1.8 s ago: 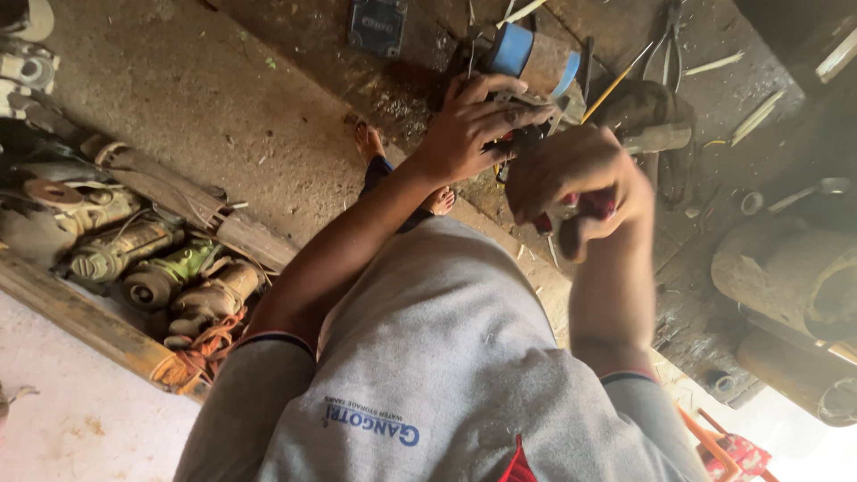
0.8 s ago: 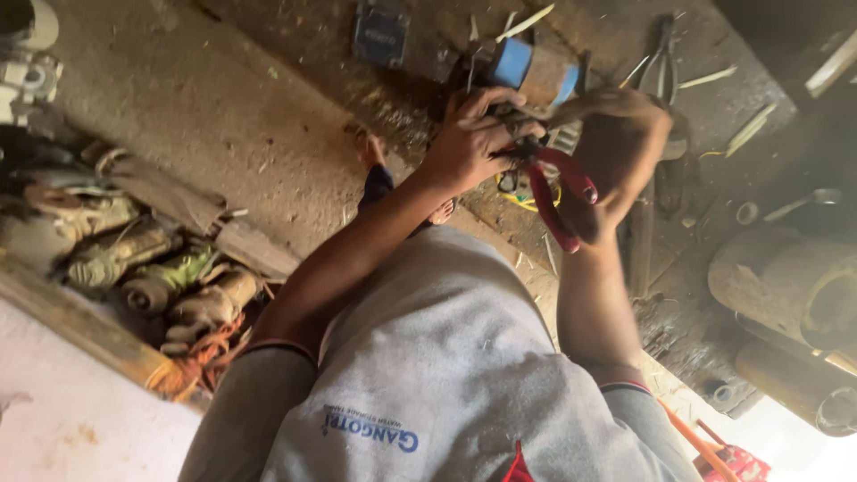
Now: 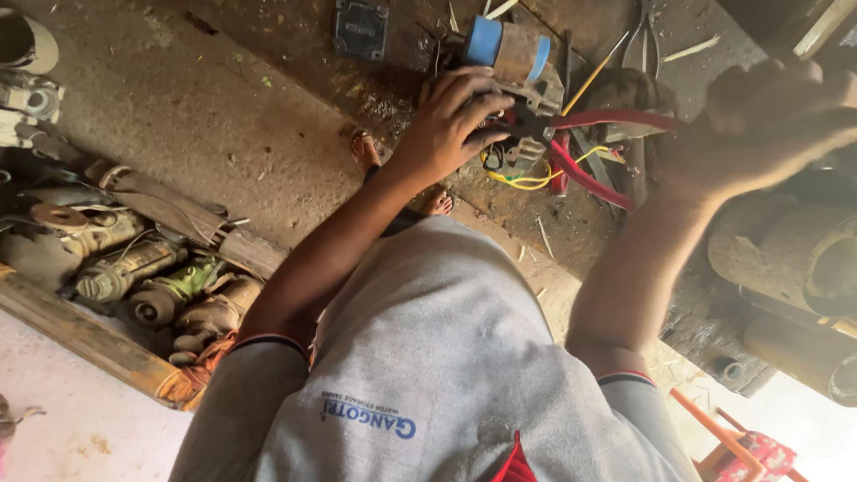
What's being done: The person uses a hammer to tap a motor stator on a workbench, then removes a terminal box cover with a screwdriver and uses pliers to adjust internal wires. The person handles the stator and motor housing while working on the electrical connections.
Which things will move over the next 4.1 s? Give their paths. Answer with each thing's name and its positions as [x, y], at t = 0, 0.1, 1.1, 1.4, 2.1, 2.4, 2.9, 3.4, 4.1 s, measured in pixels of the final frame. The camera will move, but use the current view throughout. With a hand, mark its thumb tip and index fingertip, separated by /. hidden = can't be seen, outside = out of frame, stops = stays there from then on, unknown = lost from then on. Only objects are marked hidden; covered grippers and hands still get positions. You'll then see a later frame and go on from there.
red-handled pliers: [569, 142] [554, 134] [559, 131] [554, 101] [559, 81] [636, 108] [516, 175] [539, 158] [493, 161]
left hand: [505, 141]/[505, 101] [503, 134]/[511, 103] [491, 117]/[492, 95] [494, 123]/[491, 104] [474, 126]/[469, 101] [484, 142]/[481, 86] [502, 171]/[509, 125] [502, 160]/[504, 118] [482, 148]/[495, 111]
right hand: [817, 105]/[762, 85] [672, 101]/[659, 77] [547, 157]/[559, 143] [544, 134]/[561, 121] [574, 91]/[585, 79] [640, 145]/[650, 153] [553, 205]/[570, 209] [555, 258]/[633, 184] [564, 151]/[553, 143]

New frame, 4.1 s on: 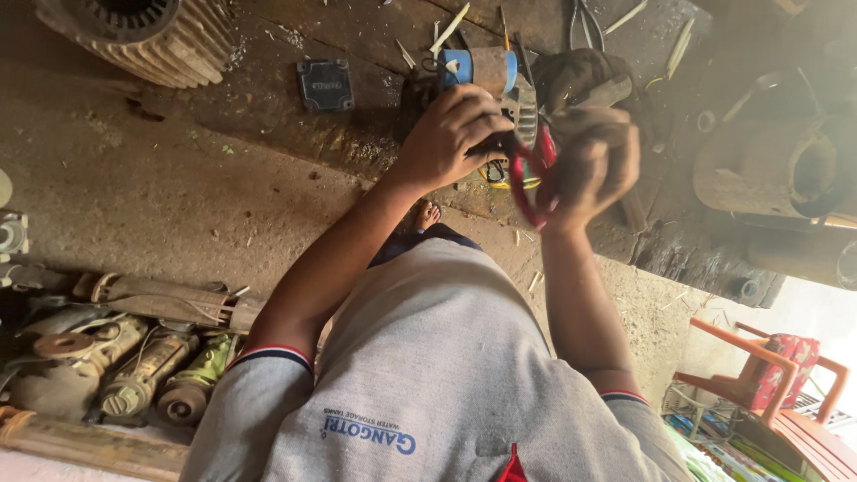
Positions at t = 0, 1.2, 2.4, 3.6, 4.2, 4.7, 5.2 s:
red-handled pliers: [528, 171] [547, 132] [554, 131] [559, 125] [544, 121] [549, 120] [565, 139]
left hand: [497, 158]/[504, 122] [500, 145]/[510, 108] [494, 155]/[500, 124] [502, 146]/[505, 119] [502, 143]/[502, 125] [493, 144]/[490, 135] [491, 140]/[493, 123]
right hand: [596, 146]/[577, 140] [592, 132]/[578, 106] [590, 172]/[531, 141] [586, 159]/[543, 115] [580, 163]/[534, 84] [590, 164]/[523, 106] [560, 160]/[524, 148]

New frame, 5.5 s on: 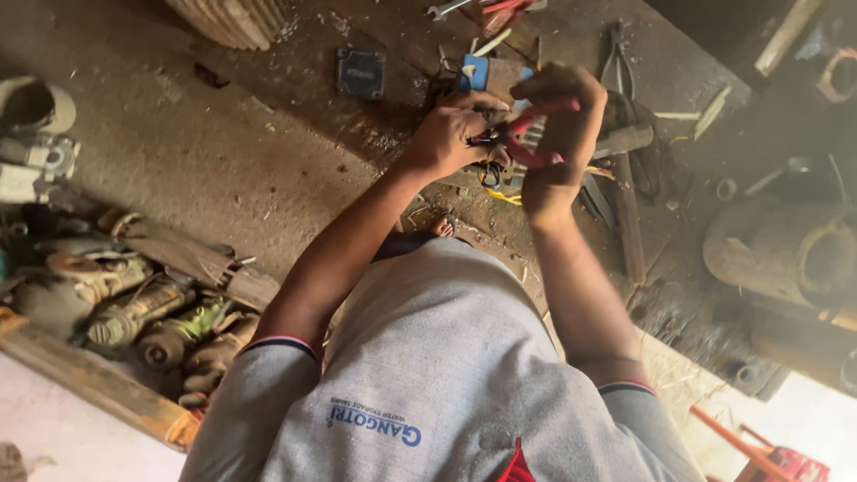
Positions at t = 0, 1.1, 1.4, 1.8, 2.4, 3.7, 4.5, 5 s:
red-handled pliers: [525, 131] [548, 133] [544, 181] [525, 149] [526, 138] [477, 122] [582, 131] [564, 174]
left hand: [503, 154]/[507, 124] [500, 133]/[520, 121] [509, 147]/[528, 133] [512, 159]/[515, 124] [514, 158]/[522, 130] [517, 152]/[506, 125] [519, 171]/[517, 124] [512, 169]/[522, 132]
right hand: [551, 161]/[553, 74] [612, 144]/[590, 106] [592, 175]/[566, 137] [607, 202]/[561, 99] [482, 146]/[526, 116] [518, 197]/[547, 127] [664, 142]/[608, 122] [592, 166]/[552, 148]

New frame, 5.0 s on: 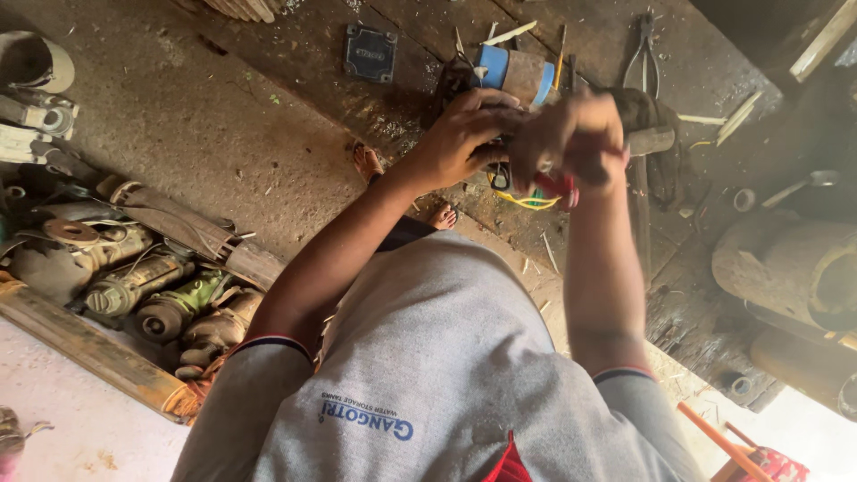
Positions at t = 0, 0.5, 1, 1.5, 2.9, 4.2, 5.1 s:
red-handled pliers: [562, 174] [546, 148] [697, 125] [643, 137] [633, 141] [629, 140] [630, 123]
left hand: [509, 161]/[522, 123] [516, 158]/[509, 120] [515, 137]/[503, 128] [517, 129]/[494, 120] [517, 133]/[489, 126] [369, 55]/[367, 48] [520, 113]/[509, 113]
right hand: [593, 168]/[552, 145] [555, 148]/[569, 117] [805, 130]/[752, 80] [689, 132]/[682, 123] [675, 139]/[664, 135] [637, 145]/[669, 138] [623, 163]/[644, 151]

